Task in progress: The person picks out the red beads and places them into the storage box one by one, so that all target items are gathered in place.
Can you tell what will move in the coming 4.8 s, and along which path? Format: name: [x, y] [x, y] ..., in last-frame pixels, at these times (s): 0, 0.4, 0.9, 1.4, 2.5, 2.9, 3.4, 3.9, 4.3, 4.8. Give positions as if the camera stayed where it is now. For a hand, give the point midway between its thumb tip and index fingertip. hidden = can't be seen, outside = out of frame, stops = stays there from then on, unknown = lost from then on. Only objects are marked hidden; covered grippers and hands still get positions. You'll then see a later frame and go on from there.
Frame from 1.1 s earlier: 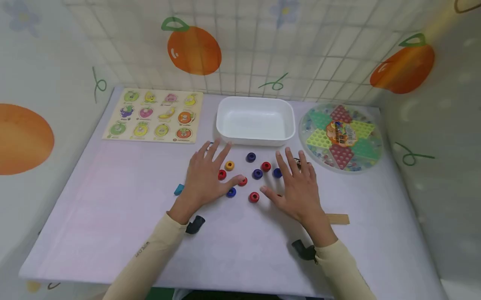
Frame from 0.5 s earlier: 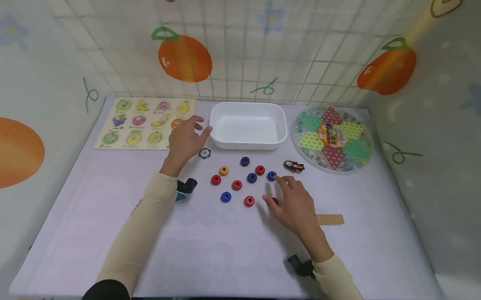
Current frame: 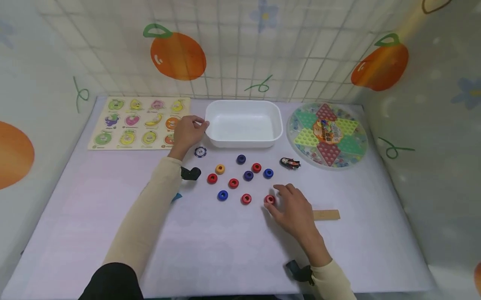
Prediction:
red bead: [270, 200] [270, 199] [270, 197] [270, 168] [245, 123] [245, 132] stops
right hand: [268, 196] [268, 202] [267, 200] [268, 170] [245, 126] [245, 134] [246, 135] [252, 129] [260, 144] [258, 168]

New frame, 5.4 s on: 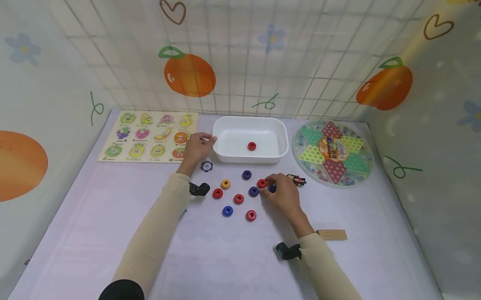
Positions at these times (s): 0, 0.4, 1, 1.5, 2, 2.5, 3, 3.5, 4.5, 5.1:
red bead: [262, 183] [261, 184] [267, 172] [266, 142] [260, 139] [258, 140] stops
right hand: [262, 186] [261, 186] [266, 174] [265, 146] [260, 142] [258, 142] [260, 146] [263, 137] [251, 211] [249, 218]

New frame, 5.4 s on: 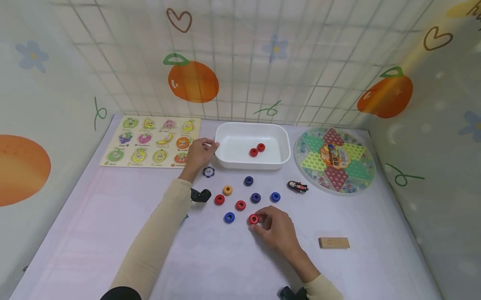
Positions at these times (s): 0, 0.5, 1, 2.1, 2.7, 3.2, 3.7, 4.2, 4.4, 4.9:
red bead: [253, 219] [262, 168] [250, 143] [229, 138] stops
red bead: [240, 205] [240, 205] [240, 205] [240, 205] [240, 205] [240, 205] [240, 205] [240, 205] [244, 196] [256, 148]
right hand: [252, 220] [260, 170] [249, 145] [245, 151] [247, 175] [241, 206] [238, 207] [238, 207] [243, 197] [253, 151]

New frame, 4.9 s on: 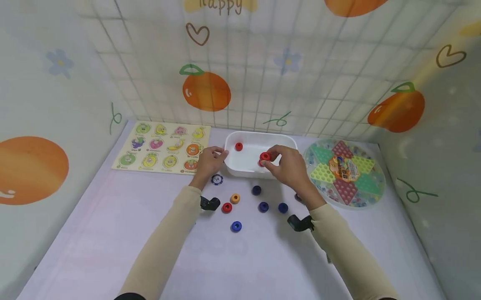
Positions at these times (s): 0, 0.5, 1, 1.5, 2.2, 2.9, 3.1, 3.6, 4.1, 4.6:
red bead: [265, 157] [258, 155] [254, 162] stops
red bead: [227, 208] [227, 208] [227, 208] [227, 208] [227, 208] [226, 207] [227, 206] [248, 178] [265, 151] [259, 154]
right hand: [263, 160] [256, 156] [253, 163] [255, 160] [230, 207] [224, 208] [225, 207] [246, 180] [262, 153] [257, 156]

